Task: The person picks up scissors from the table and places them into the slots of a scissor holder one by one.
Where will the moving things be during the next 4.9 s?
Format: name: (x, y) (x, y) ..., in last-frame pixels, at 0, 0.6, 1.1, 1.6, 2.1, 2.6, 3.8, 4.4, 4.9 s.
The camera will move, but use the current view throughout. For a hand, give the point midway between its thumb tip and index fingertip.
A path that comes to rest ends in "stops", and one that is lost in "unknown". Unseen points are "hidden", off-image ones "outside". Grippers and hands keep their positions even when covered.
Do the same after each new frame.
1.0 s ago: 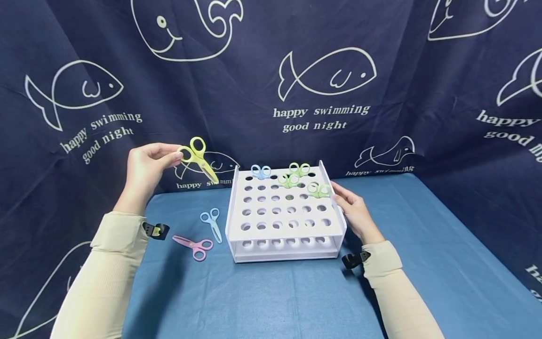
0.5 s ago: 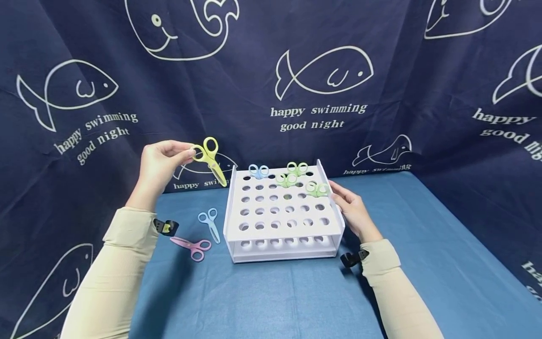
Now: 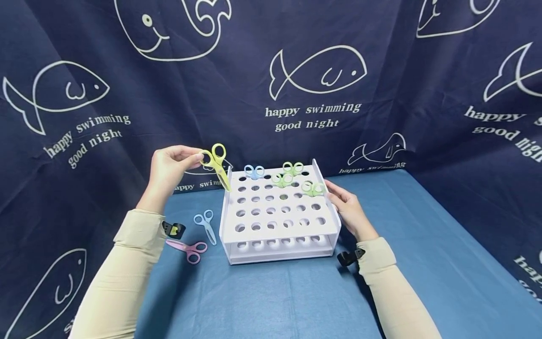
yellow scissors: (218, 167) (226, 170) (228, 178) (234, 181) (236, 185) (238, 191) (240, 196) stops
left hand: (205, 154) (215, 159) (219, 166) (226, 170) (231, 176) (234, 182) (236, 191) stops

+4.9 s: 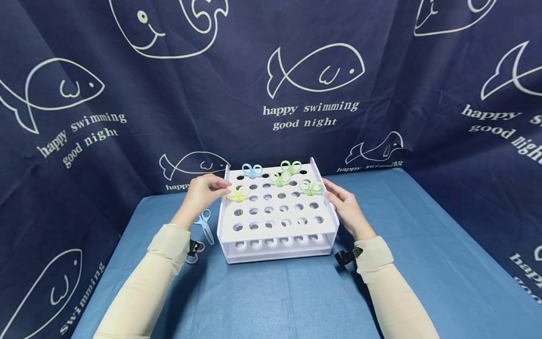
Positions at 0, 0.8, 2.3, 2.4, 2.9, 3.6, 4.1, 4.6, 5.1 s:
pink scissors: (195, 252) (195, 252) (195, 252) (195, 252) (195, 252) (195, 252) (188, 255) (188, 255) (184, 251)
left hand: (233, 188) (216, 180) (200, 231) (201, 234) (208, 240) (207, 246) (207, 246) (208, 246) (201, 237)

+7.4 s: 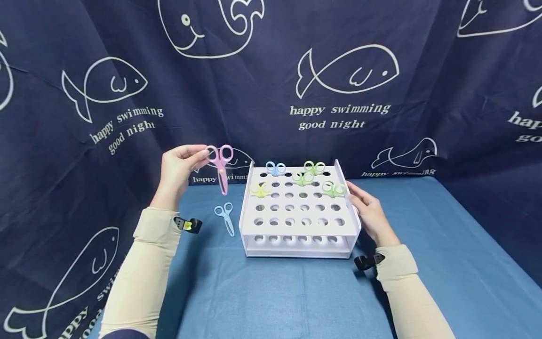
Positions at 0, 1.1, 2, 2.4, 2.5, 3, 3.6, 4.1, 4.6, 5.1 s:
pink scissors: (221, 167) (272, 167) (285, 186) (286, 190) (287, 191) (288, 196) (289, 202) stops
left hand: (213, 150) (262, 155) (277, 174) (280, 181) (280, 182) (282, 189) (283, 196) stops

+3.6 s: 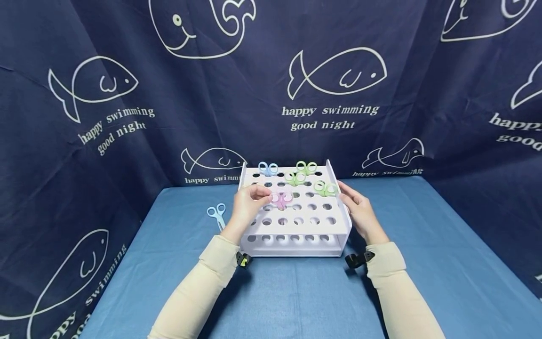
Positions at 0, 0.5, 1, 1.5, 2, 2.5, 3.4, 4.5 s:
left hand: (276, 196) (276, 199) (277, 198) (278, 198) (278, 195) (277, 193) (243, 182) (222, 187)

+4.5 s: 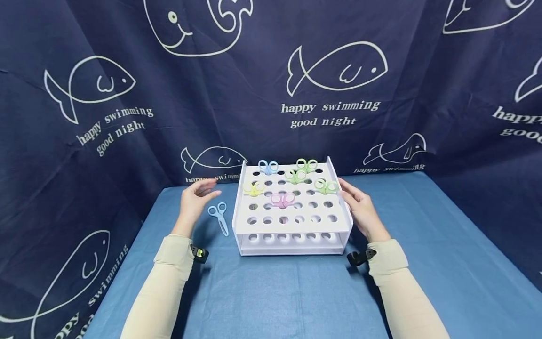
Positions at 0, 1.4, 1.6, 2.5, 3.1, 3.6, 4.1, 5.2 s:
light blue scissors: (220, 217) (220, 217) (220, 217) (218, 217) (218, 216) (218, 217) (220, 221) (213, 200)
left hand: (222, 186) (226, 199) (226, 201) (223, 208) (220, 209) (217, 210) (213, 214) (202, 195)

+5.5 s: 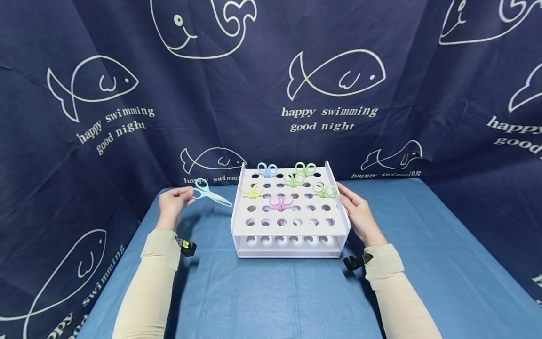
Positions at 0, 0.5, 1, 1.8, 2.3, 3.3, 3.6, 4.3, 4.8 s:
light blue scissors: (210, 194) (205, 184) (205, 174) (213, 166) (228, 164) (257, 169) (266, 174) (277, 181) (280, 183)
left hand: (195, 191) (190, 182) (188, 172) (195, 164) (209, 160) (237, 161) (247, 165) (260, 171) (263, 173)

